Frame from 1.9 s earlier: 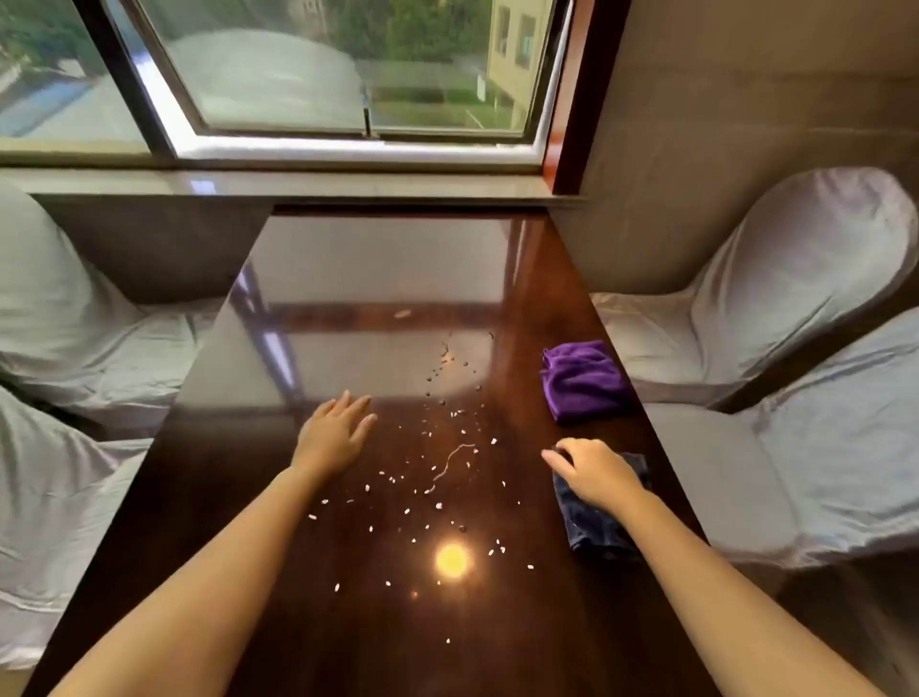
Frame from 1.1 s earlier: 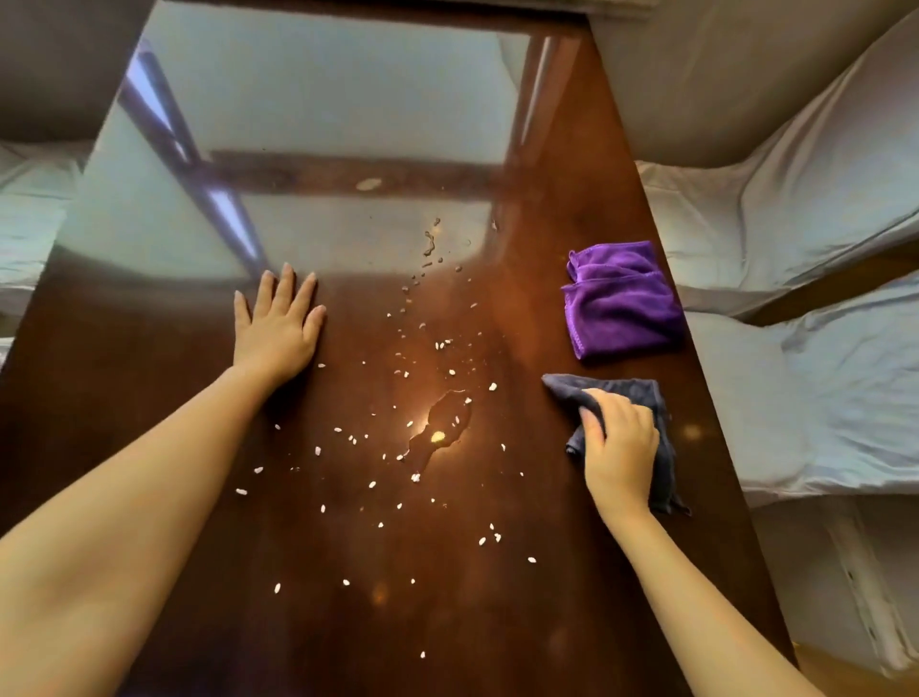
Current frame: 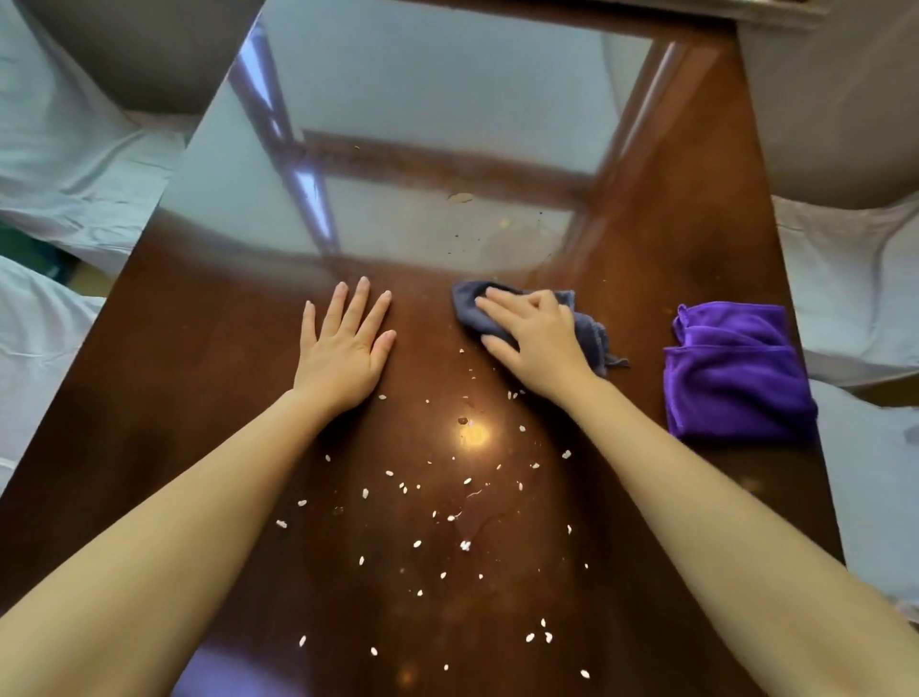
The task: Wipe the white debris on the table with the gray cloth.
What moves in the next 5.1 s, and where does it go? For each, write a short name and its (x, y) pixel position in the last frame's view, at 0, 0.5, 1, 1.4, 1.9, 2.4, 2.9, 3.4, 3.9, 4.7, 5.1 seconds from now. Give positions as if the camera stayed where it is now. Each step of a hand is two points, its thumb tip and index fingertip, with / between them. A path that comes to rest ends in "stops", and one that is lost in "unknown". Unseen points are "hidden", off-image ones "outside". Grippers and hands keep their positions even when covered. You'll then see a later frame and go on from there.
gray cloth: (534, 325) (481, 521) (436, 417) (374, 516) (314, 486) (308, 577) outside (543, 587) outside outside outside
white debris: (445, 520) (409, 570) (440, 566) (363, 572) (399, 625) (402, 646) outside (471, 665) outside outside outside
left hand: (388, 331)/(383, 289) (389, 329)/(384, 289) (265, 397)/(259, 353) (252, 431)/(248, 383) (222, 498)/(221, 444) (220, 501)/(217, 448) (257, 588)/(254, 522) stops
right hand: (484, 337)/(483, 298) (428, 543)/(423, 489) (416, 373)/(414, 348) (338, 500)/(333, 466) (332, 441)/(325, 411) (302, 572)/(278, 526) (400, 689)/(371, 664) (532, 554)/(538, 503) (533, 656)/(530, 612) (375, 659)/(379, 611) (342, 682)/(353, 659)

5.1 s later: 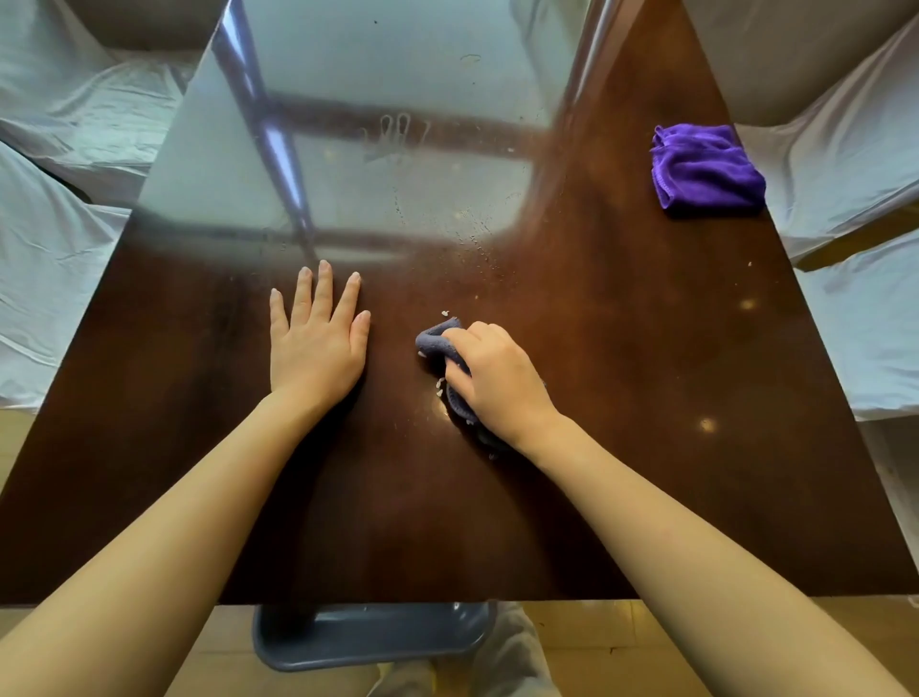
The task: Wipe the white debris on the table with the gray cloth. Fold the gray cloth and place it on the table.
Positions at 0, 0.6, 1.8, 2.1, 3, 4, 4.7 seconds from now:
gray cloth: (464, 374) (472, 316) (438, 477) (412, 548) (383, 583) (389, 567) (608, 404)
white debris: (445, 400) (459, 425) (417, 516) (389, 621) (380, 603) stops
left hand: (361, 314)/(349, 271) (356, 362)/(347, 315) (336, 430)/(326, 376) (326, 450)/(319, 392) (320, 457)/(315, 397) (332, 586)/(372, 515) (577, 418)/(625, 379)
right hand: (450, 352)/(453, 347) (444, 309)/(435, 277) (418, 525)/(399, 483) (388, 607)/(363, 570) (365, 662)/(343, 620) (366, 612)/(347, 564) (615, 457)/(624, 391)

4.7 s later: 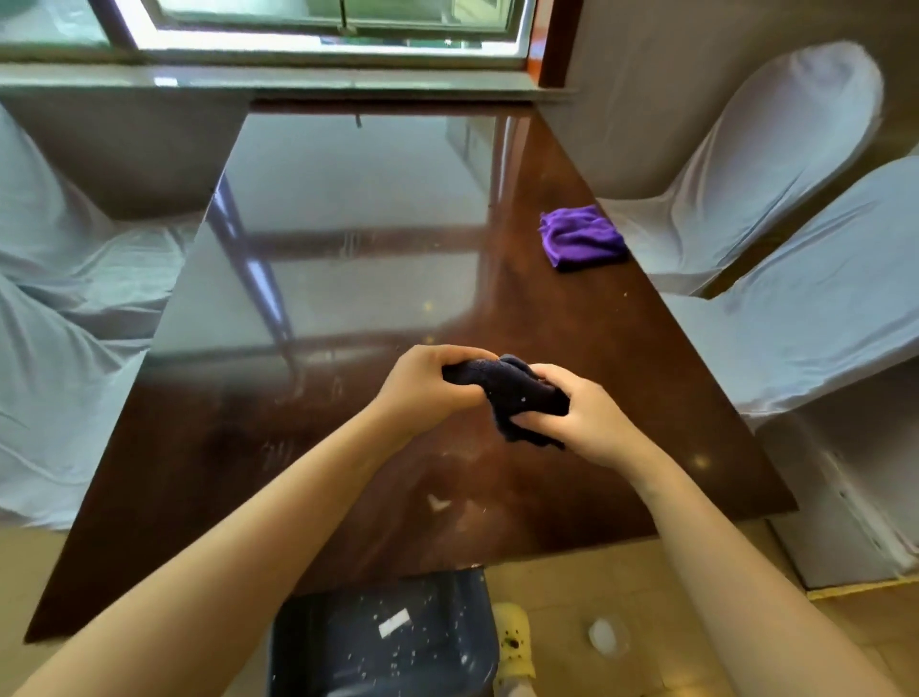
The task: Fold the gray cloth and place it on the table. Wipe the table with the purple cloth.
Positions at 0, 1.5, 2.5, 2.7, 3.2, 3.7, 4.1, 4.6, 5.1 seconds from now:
gray cloth: (514, 395) (604, 308) stops
purple cloth: (580, 237) (560, 230) (387, 210) (397, 209) (472, 207) (380, 236) (474, 249) (376, 285) (396, 285)
left hand: (477, 394)/(502, 364) (364, 251)/(350, 239) (343, 249)/(324, 233) (345, 249)/(326, 233) (345, 248)/(327, 232) (312, 269)/(298, 249) (307, 285)/(294, 262) (281, 313)/(270, 287) (282, 314)/(268, 289)
right hand: (511, 418)/(504, 372) (547, 248)/(547, 217) (364, 222)/(359, 201) (384, 220)/(379, 202) (454, 218)/(456, 201) (353, 248)/(353, 229) (453, 259)/(456, 244) (343, 301)/(345, 275) (368, 295)/(370, 271)

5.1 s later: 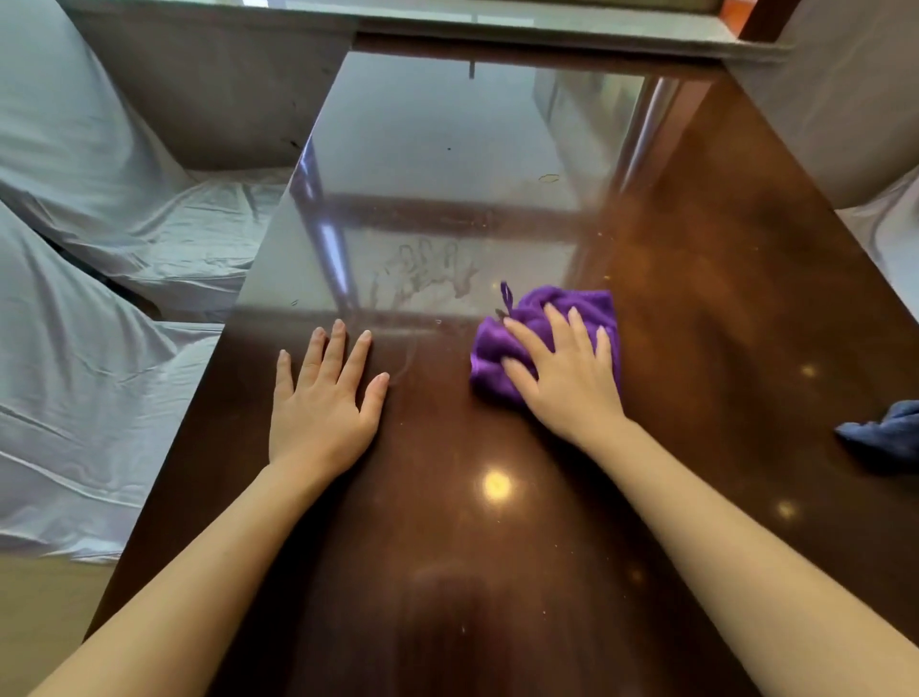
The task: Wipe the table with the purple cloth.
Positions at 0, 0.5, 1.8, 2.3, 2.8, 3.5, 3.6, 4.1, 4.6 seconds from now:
purple cloth: (547, 342) (435, 240) (600, 478) (618, 667) (680, 514) (547, 595) (544, 502) (435, 541) (486, 521)
left hand: (380, 375)/(362, 327) (380, 375)/(361, 325) (375, 459)/(357, 402) (345, 529)/(328, 467) (345, 533)/(328, 470) (344, 535)/(332, 469) (327, 546)/(321, 476) (291, 567)/(288, 493) (293, 573)/(275, 497)
right hand: (507, 356)/(510, 316) (392, 256)/(395, 228) (547, 507)/(550, 446) outside/(567, 639) (641, 541)/(634, 482) (490, 619)/(506, 545) (488, 513)/(508, 457) (377, 583)/(384, 508) (445, 541)/(449, 478)

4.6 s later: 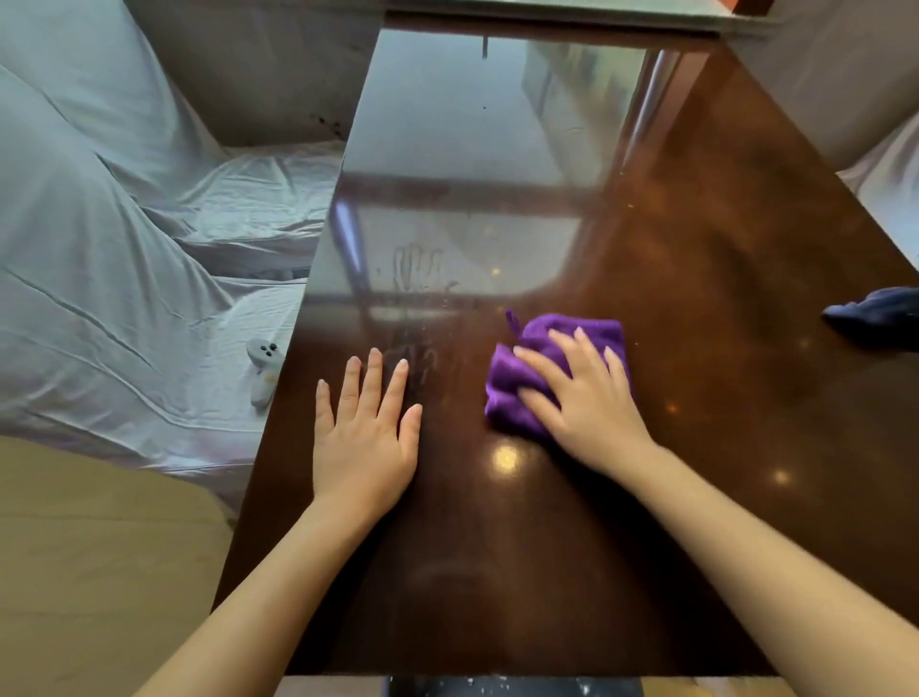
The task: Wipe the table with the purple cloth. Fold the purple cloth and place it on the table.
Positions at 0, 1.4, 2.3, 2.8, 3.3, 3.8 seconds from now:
purple cloth: (554, 372) (565, 503) (696, 432) (583, 604) (625, 668) outside
left hand: (412, 405)/(393, 352) (412, 415)/(388, 364) (411, 412)/(390, 365) (441, 431)/(421, 370) outside/(622, 623) outside
right hand: (523, 388)/(521, 345) (528, 545)/(516, 480) (667, 445)/(661, 401) (535, 628)/(547, 544) (653, 686)/(628, 619) outside

